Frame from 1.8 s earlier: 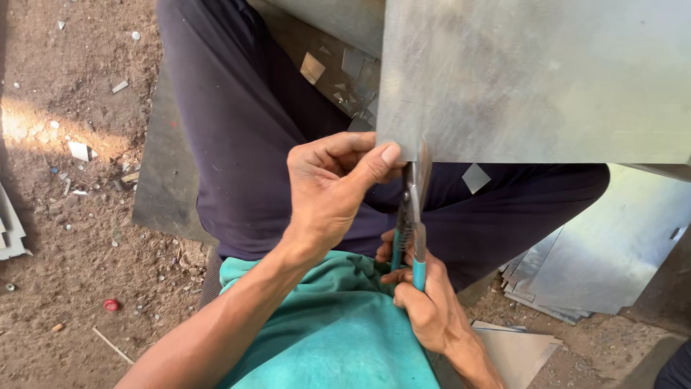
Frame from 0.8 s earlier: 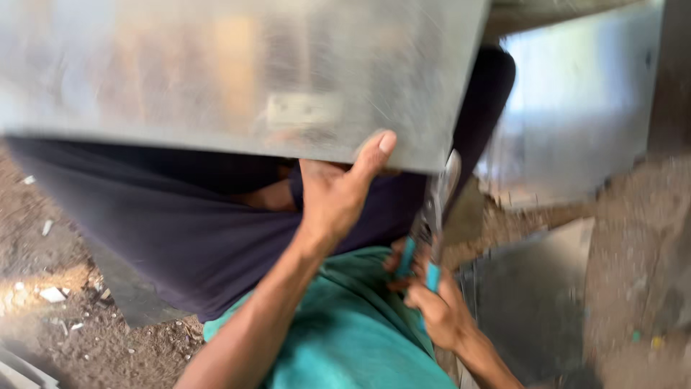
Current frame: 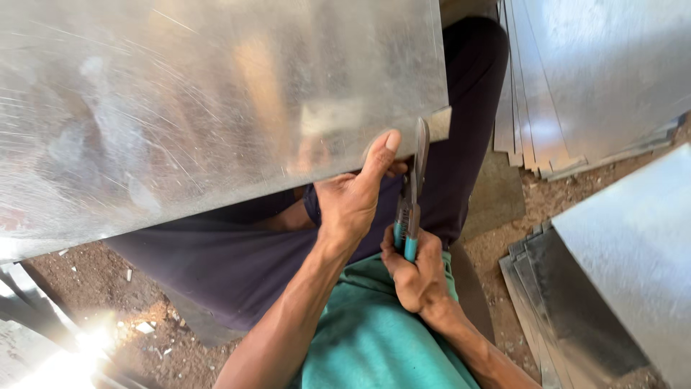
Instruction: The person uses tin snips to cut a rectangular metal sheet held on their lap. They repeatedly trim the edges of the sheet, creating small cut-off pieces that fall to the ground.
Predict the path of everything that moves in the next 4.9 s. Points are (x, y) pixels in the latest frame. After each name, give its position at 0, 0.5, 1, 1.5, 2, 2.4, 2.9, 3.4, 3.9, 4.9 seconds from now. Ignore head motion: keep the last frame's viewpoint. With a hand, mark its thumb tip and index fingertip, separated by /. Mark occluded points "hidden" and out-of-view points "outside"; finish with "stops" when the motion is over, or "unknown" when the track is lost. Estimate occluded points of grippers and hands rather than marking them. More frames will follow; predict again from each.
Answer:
tin snips with teal handles: (411, 197) (427, 212) (418, 208) (425, 229) (412, 206) (330, 239) (288, 237) (310, 215) (381, 191) (402, 188)
rectangular metal sheet: (211, 103) (194, 76) (596, 67) (596, 49) stops
rectangular metal sheet: hidden hidden outside outside outside (195, 16) (177, 77) (200, 70) (176, 105) (113, 114)
left hand: (391, 140)/(389, 133) (355, 168)/(330, 133) (559, 158)/(523, 164) (499, 162)/(506, 148) (134, 195)/(85, 183) (177, 234)/(186, 218) (173, 247)/(183, 232) (70, 169)/(125, 200) (327, 137)/(327, 130) (289, 161)/(276, 137)
right hand: (395, 251)/(388, 243) (434, 258)/(433, 254) (421, 264)/(418, 263) (424, 259)/(414, 252) (423, 250)/(412, 239) (362, 300)/(334, 264) (316, 300)/(294, 264) (337, 268)/(340, 263) (374, 260)/(358, 223) (397, 234)/(396, 224)

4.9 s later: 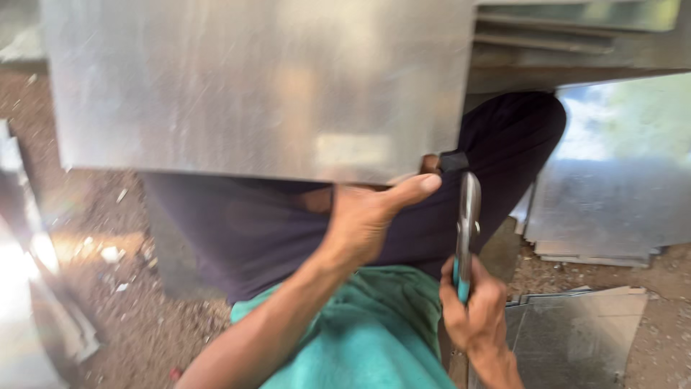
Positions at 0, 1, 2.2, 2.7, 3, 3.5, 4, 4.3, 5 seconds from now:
tin snips with teal handles: (466, 238) (371, 232) (465, 228) (466, 225) (477, 252) (431, 251) (363, 239) (365, 234) (412, 244)
rectangular metal sheet: (259, 84) (410, 84) (327, 92) (327, 86) (264, 77) (289, 78) (399, 80) (392, 87) (294, 105)
left hand: (414, 182)/(401, 156) (309, 192)/(315, 185) (459, 170)/(461, 165) (456, 162)/(456, 156) (466, 165)/(449, 156) (123, 169)/(117, 164) (293, 201)/(302, 190) (295, 204)/(302, 193) (279, 159)/(306, 183)
right hand: (450, 279)/(449, 269) (377, 307)/(360, 263) (438, 287)/(428, 246) (443, 275)/(440, 270) (458, 298)/(456, 280) (427, 303)/(418, 299) (370, 309)/(351, 269) (376, 304)/(360, 271) (429, 309)/(394, 283)

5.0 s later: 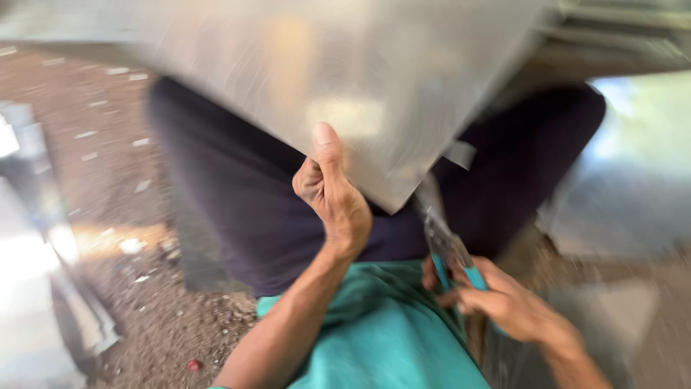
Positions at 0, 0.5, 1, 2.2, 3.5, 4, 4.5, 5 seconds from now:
tin snips with teal handles: (443, 238) (487, 225) (480, 226) (402, 233) (499, 237) (491, 245) (461, 258) (465, 247)
rectangular metal sheet: (345, 76) (340, 79) (290, 67) (500, 79) (344, 80) (344, 69) (360, 35) outside
left hand: (328, 129)/(350, 159) (487, 171)/(484, 160) (463, 144)/(444, 144) (349, 185)/(356, 177) (509, 187)/(502, 175) (497, 163)/(481, 152) (454, 175)/(444, 147) (687, 253)/(663, 250)
right hand: (455, 306)/(417, 275) (463, 290)/(452, 249) (485, 274)/(484, 272) (400, 305)/(382, 260) (466, 291)/(460, 249) (494, 288)/(503, 279) (463, 297)/(463, 282) (453, 296)/(451, 285)

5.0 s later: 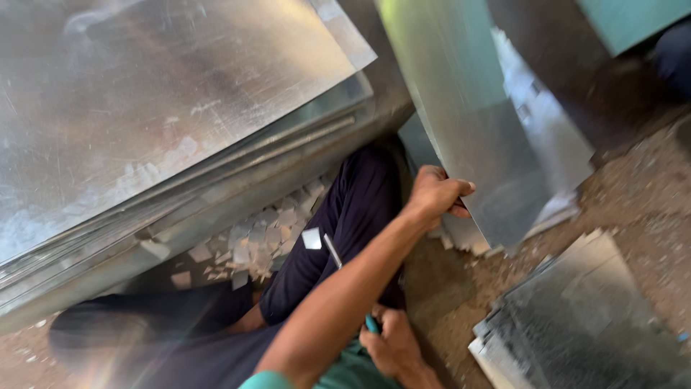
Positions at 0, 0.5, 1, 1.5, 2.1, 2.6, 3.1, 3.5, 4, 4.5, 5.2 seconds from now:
tin snips with teal handles: (351, 283) (356, 270) (362, 260) (321, 269) (219, 326) (218, 316) (293, 285) (313, 271) (306, 254) (300, 271) (245, 311)
rectangular metal sheet: (464, 108) (458, 135) stops
rectangular metal sheet: (162, 97) (162, 97) (186, 88) (178, 108) (244, 103) (244, 120) (176, 208) (168, 232) (157, 241) (124, 233) (280, 112)
left hand: (471, 181)/(465, 186) (354, 287)/(349, 253) (6, 243)/outside outside (112, 344)/(122, 327) (98, 355)/(107, 347) (127, 289)/(159, 316) (252, 239)/(243, 226) (238, 237)/(222, 222) (201, 280)/(191, 264) (143, 323)/(152, 312)
right hand: (366, 332)/(362, 323) (373, 312)/(368, 302) (380, 303)/(376, 299) (344, 321)/(334, 313) (246, 388)/(231, 352) (245, 365)/(243, 359) (314, 334)/(295, 310) (315, 334)/(300, 298) (308, 306)/(304, 306) (311, 313)/(312, 306) (268, 374)/(255, 341)

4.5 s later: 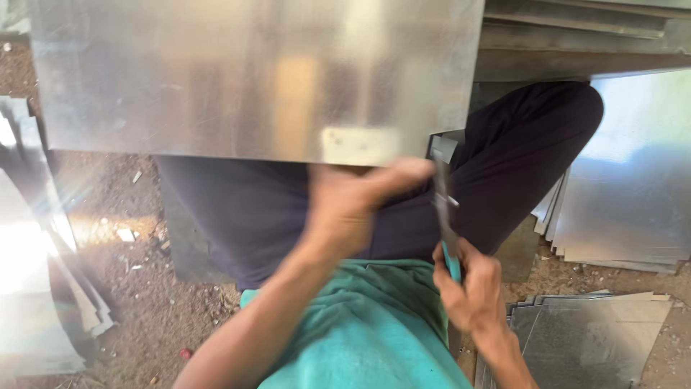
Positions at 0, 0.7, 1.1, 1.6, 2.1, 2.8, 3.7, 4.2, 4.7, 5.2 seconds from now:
tin snips with teal handles: (446, 221) (383, 229) (393, 225) (410, 238) (469, 228) (475, 220) (398, 245) (354, 234) (365, 226) (458, 220)
rectangular metal sheet: (259, 76) (429, 60) (420, 71) (406, 68) (316, 88) (300, 72) (413, 35) (376, 67) (379, 81) (281, 95)
left hand: (380, 178)/(370, 154) (310, 188)/(317, 180) (310, 197)/(318, 191) (270, 119)/(293, 137) (463, 166)/(462, 155) (443, 122)/(427, 118) (291, 186)/(305, 185) (263, 203)/(278, 191) (232, 120)/(251, 159) (416, 149)/(417, 140)
right hand: (437, 268)/(438, 261) (388, 303)/(370, 259) (401, 295)/(388, 268) (430, 294)/(415, 284) (442, 291)/(433, 246) (485, 266)/(497, 257) (408, 308)/(392, 282) (364, 304)/(346, 261) (375, 284)/(381, 285) (436, 286)/(420, 247)

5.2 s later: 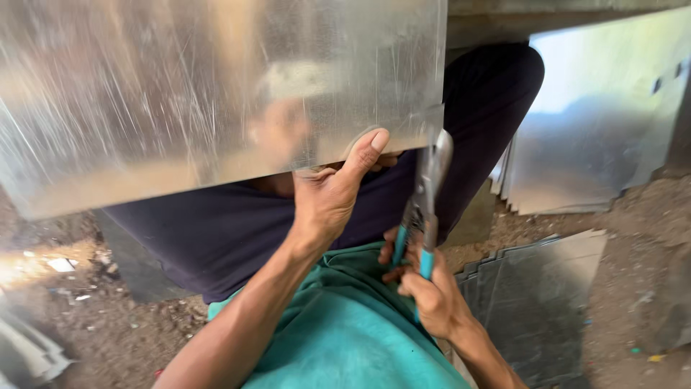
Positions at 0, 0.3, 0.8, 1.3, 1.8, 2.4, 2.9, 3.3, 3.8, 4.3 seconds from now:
tin snips with teal handles: (423, 211) (433, 204) (425, 207) (406, 227) (357, 240) (354, 232) (454, 234) (450, 221) (450, 224) (433, 258)
rectangular metal sheet: (221, 89) (322, 80) (286, 78) (174, 133) (230, 162) (140, 187) (278, 61) (372, 74) (354, 71) (503, 73)
left hand: (374, 143)/(375, 132) (414, 152)/(407, 138) (386, 132)/(376, 126) (4, 214)/(28, 169) (271, 198)/(279, 188) (253, 179)/(259, 192) (410, 166)/(411, 161) (445, 169)/(442, 158) (424, 149)/(402, 137) (455, 207)/(444, 184)
right hand: (406, 280)/(388, 241) (408, 273)/(397, 224) (443, 247)/(447, 238) (410, 272)/(406, 270) (366, 318)/(343, 277) (362, 292)/(361, 292) (426, 302)/(416, 257) (427, 284)/(416, 249) (460, 267)/(461, 260) (431, 281)/(429, 274)

